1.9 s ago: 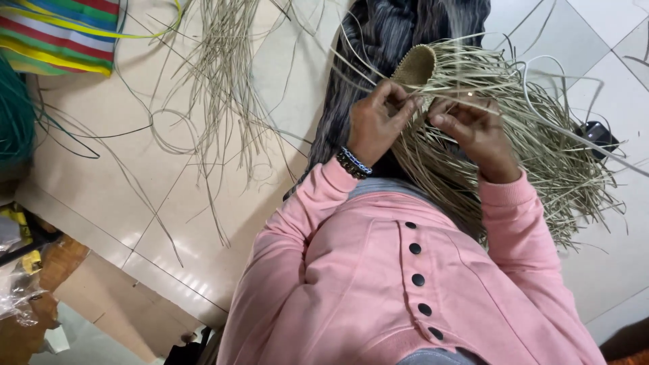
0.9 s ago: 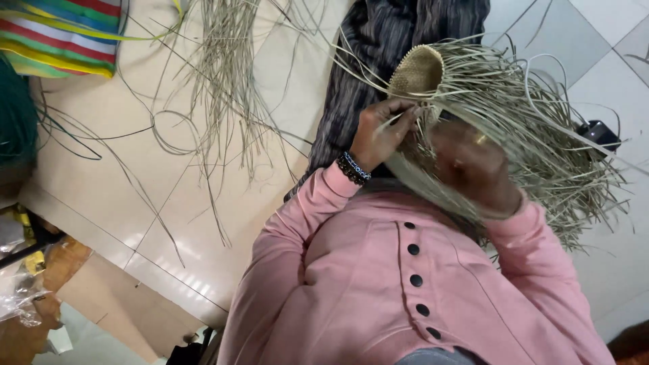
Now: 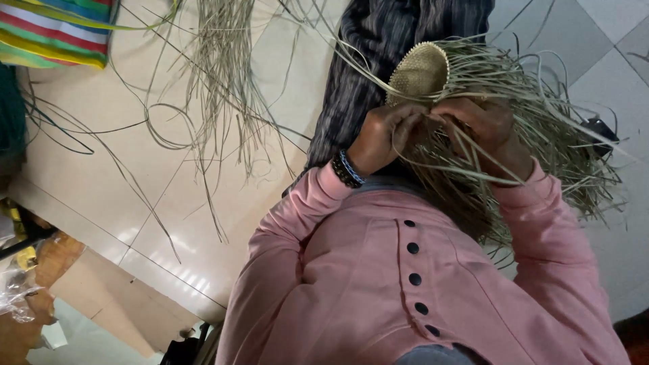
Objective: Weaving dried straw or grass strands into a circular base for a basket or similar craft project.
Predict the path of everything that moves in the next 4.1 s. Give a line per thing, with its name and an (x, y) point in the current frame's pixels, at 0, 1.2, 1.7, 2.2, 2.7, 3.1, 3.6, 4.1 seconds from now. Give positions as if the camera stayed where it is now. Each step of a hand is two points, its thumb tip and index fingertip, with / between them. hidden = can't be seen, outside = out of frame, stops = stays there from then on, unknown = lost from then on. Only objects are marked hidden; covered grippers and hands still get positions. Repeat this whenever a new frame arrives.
left hand: (414, 111)/(428, 107) (427, 116)/(427, 110) (430, 120)/(428, 104) (416, 114)/(418, 97) (424, 141)/(408, 121) (414, 111)/(415, 94) (425, 110)/(426, 98) (427, 110)/(421, 114)
right hand: (440, 118)/(432, 99) (429, 125)/(428, 116) (433, 116)/(429, 111) (430, 131)/(424, 127) (428, 116)/(431, 101) (432, 126)/(430, 117) (429, 101)/(424, 95) (424, 114)/(426, 100)

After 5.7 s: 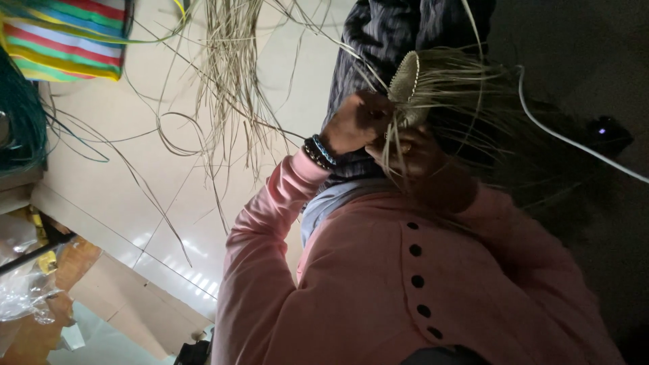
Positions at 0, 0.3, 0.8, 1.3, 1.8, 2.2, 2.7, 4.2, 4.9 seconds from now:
left hand: (388, 119)/(396, 118) (395, 122)/(400, 118) (400, 121)/(407, 121) (400, 130)/(408, 116) (402, 128)/(398, 111) (394, 118)/(397, 115) (414, 134)/(399, 127) (407, 135)/(402, 107) (403, 120)/(403, 104)
right hand: (376, 161)/(371, 152) (465, 119)/(450, 105) (412, 121)/(406, 110) (413, 109)/(414, 112) (419, 140)/(413, 117) (417, 145)/(413, 126) (409, 116)/(408, 109) (407, 104)/(408, 95) (436, 120)/(426, 103)

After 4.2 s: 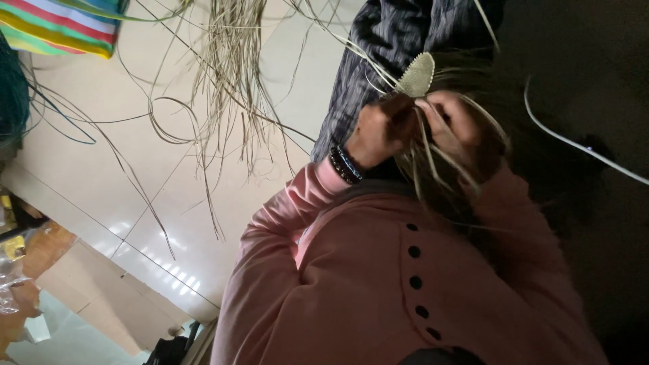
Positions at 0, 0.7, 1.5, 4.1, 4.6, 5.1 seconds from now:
left hand: (414, 138)/(411, 109) (412, 123)/(413, 107) (418, 119)/(416, 111) (425, 101)/(421, 101) (424, 109)/(423, 109) (433, 122)/(421, 110)
right hand: (417, 107)/(419, 98) (446, 125)/(437, 107) (421, 127)/(424, 116) unknown

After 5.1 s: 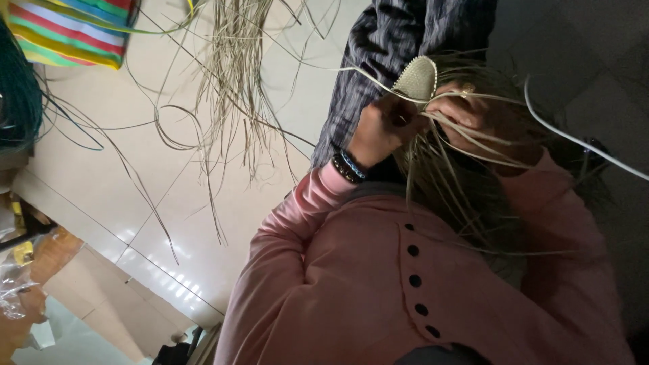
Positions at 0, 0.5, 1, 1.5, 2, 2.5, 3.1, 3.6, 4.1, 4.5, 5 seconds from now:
left hand: (427, 123)/(415, 112) (428, 133)/(412, 111) (422, 129)/(415, 111) (432, 124)/(410, 107) (404, 115)/(406, 112) (415, 116)/(413, 125) (407, 113)/(399, 114) (409, 123)/(408, 110) (414, 120)/(413, 113) (415, 116)/(416, 110) (413, 112)/(417, 106)
right hand: (436, 113)/(430, 109) (426, 127)/(421, 115) (426, 113)/(424, 110) (422, 117)/(416, 106) (440, 105)/(429, 105) (420, 113)/(417, 108) (426, 134)/(413, 130) (422, 129)/(416, 122) (415, 116)/(414, 109) (421, 118)/(419, 111) (434, 128)/(432, 121)

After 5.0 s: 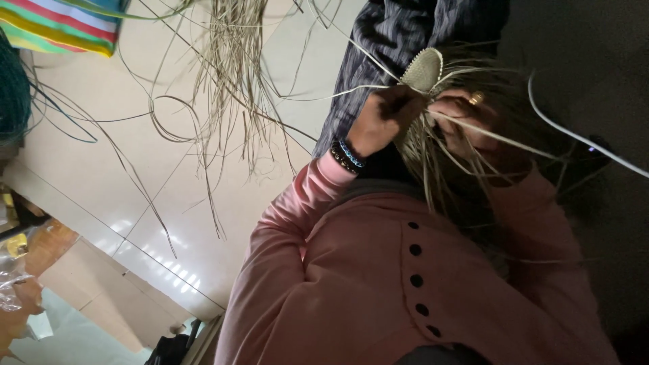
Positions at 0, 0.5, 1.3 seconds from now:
left hand: (420, 107)/(425, 101) (414, 119)/(425, 106) (424, 112)/(426, 102)

